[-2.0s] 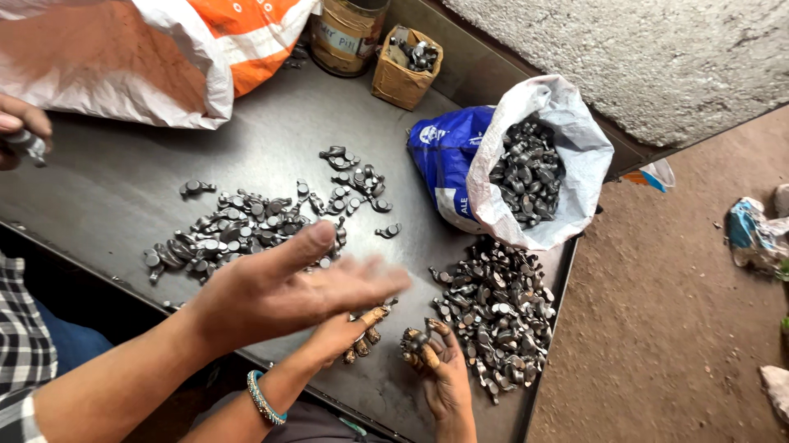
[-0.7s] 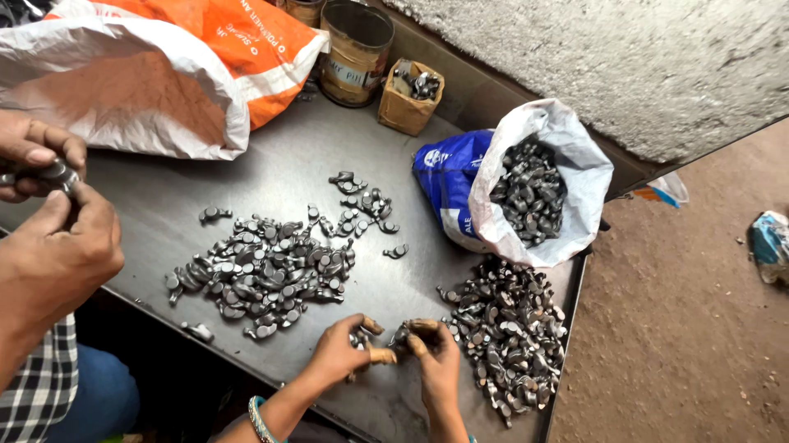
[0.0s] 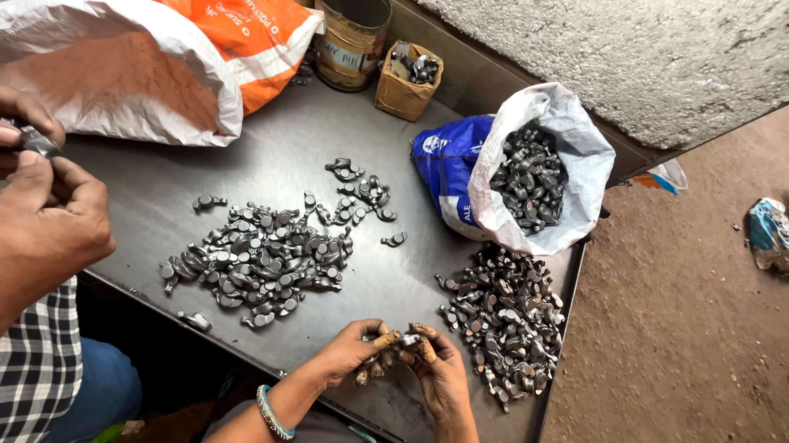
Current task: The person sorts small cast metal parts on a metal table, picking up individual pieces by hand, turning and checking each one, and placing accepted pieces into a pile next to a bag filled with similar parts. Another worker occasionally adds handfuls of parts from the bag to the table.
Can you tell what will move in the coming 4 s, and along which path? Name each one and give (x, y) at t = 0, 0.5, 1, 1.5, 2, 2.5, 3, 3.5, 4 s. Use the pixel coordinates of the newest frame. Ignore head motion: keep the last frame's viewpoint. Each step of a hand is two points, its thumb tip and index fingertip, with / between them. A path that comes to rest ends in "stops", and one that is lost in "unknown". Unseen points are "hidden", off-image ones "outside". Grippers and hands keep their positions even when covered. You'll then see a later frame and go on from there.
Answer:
handful of small cast metal parts: (412, 342) (528, 309) hidden hidden hidden hidden hidden hidden hidden
handful of small cast metal parts: (376, 353) (356, 317) hidden hidden hidden hidden hidden hidden hidden
small cluster of cast metal parts: (362, 193) (362, 193) (357, 190) (375, 256) (383, 305) (377, 295) stops
handful of small cast metal parts: hidden hidden hidden hidden hidden (420, 370) (436, 371) (437, 373) (419, 338)
handful of small cast metal parts: hidden hidden hidden hidden hidden hidden hidden (374, 348) (358, 332)
left hand: (394, 335)/(393, 343) (388, 310)/(384, 301) (360, 159)/(344, 129) (371, 233)/(371, 222) (371, 307)/(368, 290) (368, 331)/(363, 308) (368, 336)/(364, 315) (384, 358)/(382, 334) (376, 335)/(366, 320)
right hand: (423, 342)/(419, 331) (504, 301)/(524, 299) (356, 207)/(373, 169) (374, 286)/(389, 232) (401, 361)/(415, 328) (422, 367)/(423, 348) (443, 373)/(439, 353) (446, 378)/(444, 356) (411, 344)/(420, 325)

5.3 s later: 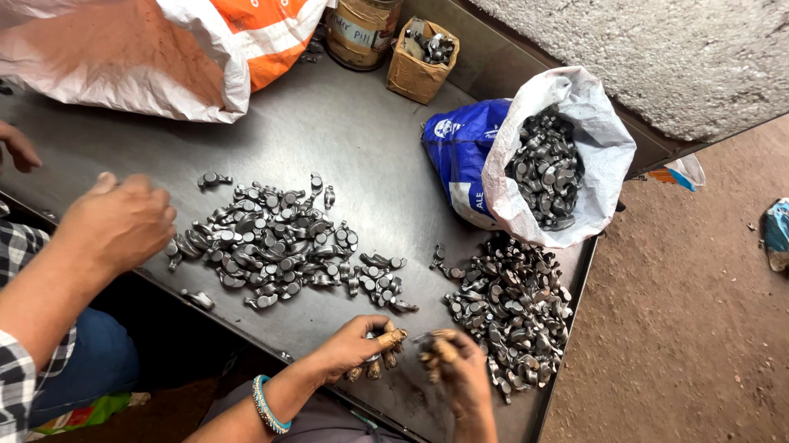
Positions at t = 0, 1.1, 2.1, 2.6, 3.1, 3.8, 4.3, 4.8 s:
handful of small cast metal parts: (433, 353) (424, 337) (398, 329) (420, 346) (511, 284) hidden hidden hidden
handful of small cast metal parts: (375, 349) (381, 349) (341, 308) (366, 333) (463, 231) hidden hidden hidden
pile of small cast metal parts: (268, 241) (268, 241) (268, 241) (268, 241) (268, 241) (268, 241) (277, 243) (331, 247)
handful of small cast metal parts: hidden hidden hidden hidden hidden hidden (363, 314) (411, 342)
left hand: (398, 334)/(395, 345) (406, 343)/(400, 344) (345, 278)/(359, 290) (371, 303)/(384, 319) (459, 216)/(470, 217) (230, 294)/(217, 210) (225, 298)/(216, 236) (331, 305)/(300, 246)
right hand: (447, 340)/(443, 334) (431, 351)/(439, 329) (388, 338)/(398, 317) (430, 346)/(423, 330) (515, 280)/(509, 269) (363, 281)/(367, 248) (361, 324)/(360, 303) (421, 347)/(426, 335)

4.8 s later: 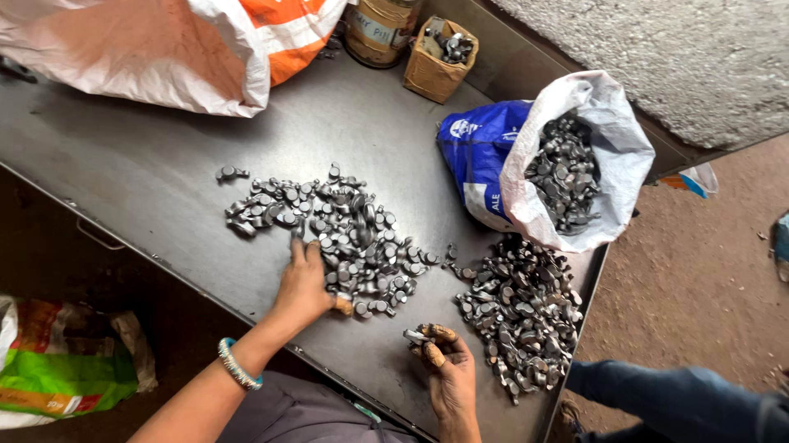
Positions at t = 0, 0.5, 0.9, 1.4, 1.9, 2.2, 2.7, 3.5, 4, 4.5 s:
handful of small cast metal parts: (420, 340) (423, 345) (422, 356) (473, 341) hidden hidden hidden hidden hidden hidden
handful of small cast metal parts: hidden hidden hidden hidden (371, 309) (410, 326) (419, 341) (422, 344) (430, 296) (434, 336)
handful of small cast metal parts: hidden hidden hidden hidden hidden (367, 322) (382, 338) (380, 345) (367, 325) (374, 329)
left hand: (343, 301)/(314, 241) (411, 338)/(404, 325) (403, 333)/(401, 335) (395, 326)/(389, 315) (348, 320)/(353, 290) (377, 340)/(375, 306) (400, 340)/(401, 331) (383, 318)/(391, 327) (375, 313)/(378, 314) (386, 319)/(386, 324)
right hand: (430, 346)/(435, 334) (432, 346)/(433, 335) (434, 350)/(433, 343) (468, 334)/(469, 326) (384, 322)/(375, 303) (415, 330)/(419, 319) (430, 340)/(427, 328) (407, 338)/(411, 328) (414, 297)/(428, 283) (443, 347)/(449, 321)

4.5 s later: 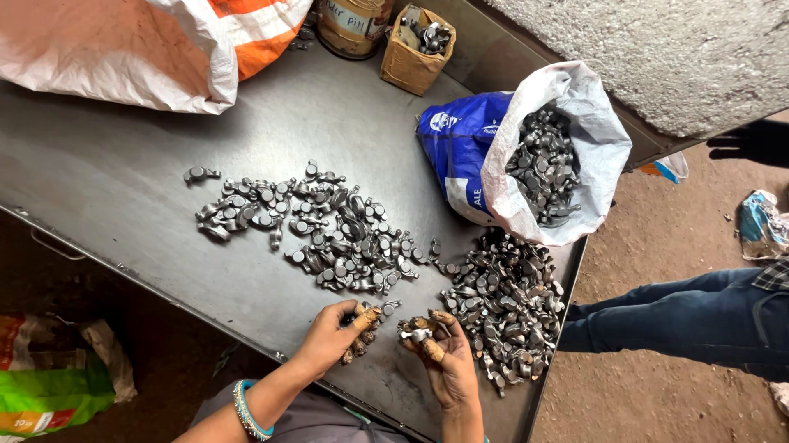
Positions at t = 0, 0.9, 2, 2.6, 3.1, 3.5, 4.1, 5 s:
handful of small cast metal parts: (419, 332) (391, 335) (426, 337) (387, 328) (430, 341) (428, 339) (395, 316) (429, 341)
handful of small cast metal parts: (359, 329) (334, 319) (361, 338) (348, 331) (367, 337) (364, 339) (352, 319) (371, 339)
left hand: (370, 318)/(371, 323) (355, 309)/(348, 309) (372, 322)/(371, 323) (365, 323)/(365, 306) (383, 334)/(388, 319) (382, 328)/(388, 320) (377, 324)/(372, 307) (391, 332)/(386, 330)
right hand: (429, 343)/(434, 317) (382, 345)/(391, 325) (440, 342)/(442, 318) (373, 343)/(393, 316) (440, 342)/(438, 325) (440, 338)/(440, 320) (391, 315)/(400, 303) (425, 333)/(428, 320)

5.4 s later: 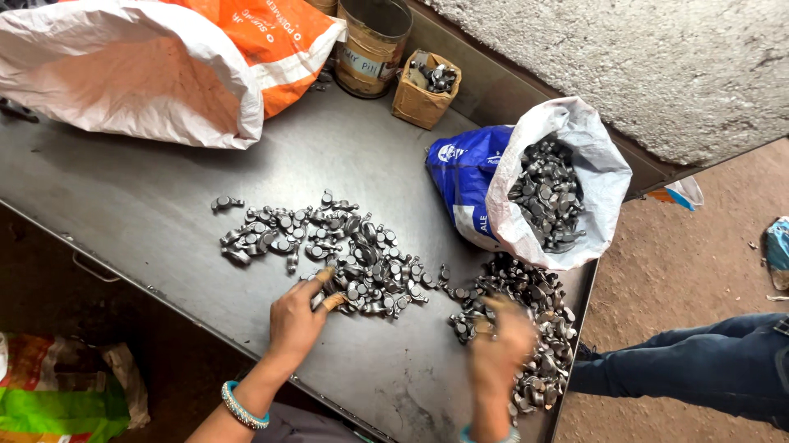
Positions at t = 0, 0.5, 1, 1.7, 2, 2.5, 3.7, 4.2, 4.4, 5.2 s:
handful of small cast metal parts: hidden (401, 348) (418, 360) (533, 342) hidden hidden hidden hidden hidden hidden
handful of small cast metal parts: hidden hidden hidden hidden (429, 306) (522, 325) hidden hidden hidden hidden
handful of small cast metal parts: hidden hidden hidden hidden hidden hidden (425, 376) (404, 372) (415, 363) (435, 364)
handful of small cast metal parts: hidden hidden hidden hidden hidden hidden (365, 366) (373, 375) (363, 359) (374, 352)
left hand: (343, 300)/(331, 271) (345, 305)/(328, 273) (403, 372)/(395, 348) (400, 351)/(396, 339) (425, 300)/(434, 274) (411, 322)/(416, 308) (385, 351)/(391, 351) (380, 338)/(394, 352) (367, 325)/(384, 333) (381, 325)/(392, 333)
right hand: (476, 319)/(483, 299) (403, 357)/(402, 334) (436, 360)/(427, 346) (514, 329)/(525, 328) (420, 317)/(438, 301) (499, 318)/(516, 312) (437, 382)/(438, 353) (411, 383)/(412, 356) (413, 378)/(412, 350) (446, 365)/(440, 349)

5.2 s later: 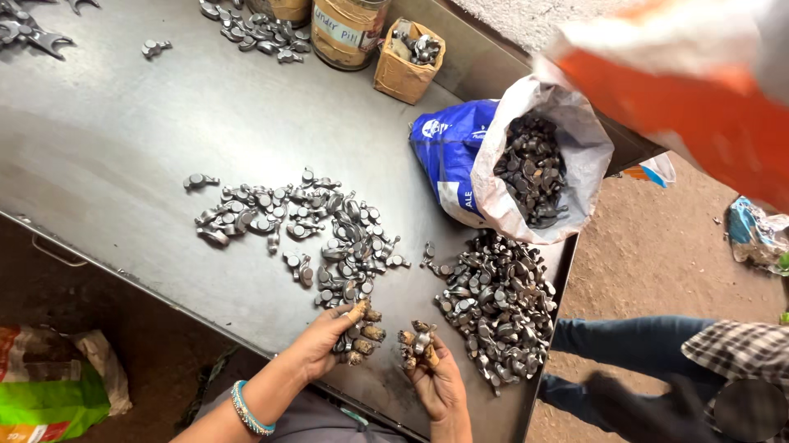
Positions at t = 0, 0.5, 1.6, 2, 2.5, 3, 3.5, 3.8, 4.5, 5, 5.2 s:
handful of small cast metal parts: (418, 345) (408, 326) (405, 339) (407, 345) (530, 311) hidden hidden hidden hidden hidden hidden
handful of small cast metal parts: (354, 335) (360, 344) (364, 350) (368, 357) (315, 313) (304, 312) (336, 314) (354, 334) (360, 353) (340, 341) (321, 330)
small cast metal part: hidden hidden hidden hidden hidden (358, 321) (408, 329) (401, 332) (401, 347) (390, 305) (379, 298)
left hand: (361, 307)/(372, 315) (365, 307)/(383, 323) (384, 340)/(378, 337) (385, 340)/(381, 345) (342, 311)/(336, 287) (320, 304)/(309, 272) (358, 308)/(348, 287) (381, 345)/(376, 322) (383, 347)/(381, 346) (349, 317)/(357, 314) (341, 322)/(346, 313)
right hand: (429, 345)/(423, 329) (397, 324)/(399, 307) (411, 341)/(410, 324) (417, 342)/(412, 328) (508, 298)/(520, 296) (371, 302)/(378, 279) (405, 333)/(409, 320) (418, 336)/(418, 326) (420, 344)/(418, 334) (377, 311)/(387, 293) (374, 307)/(384, 286)

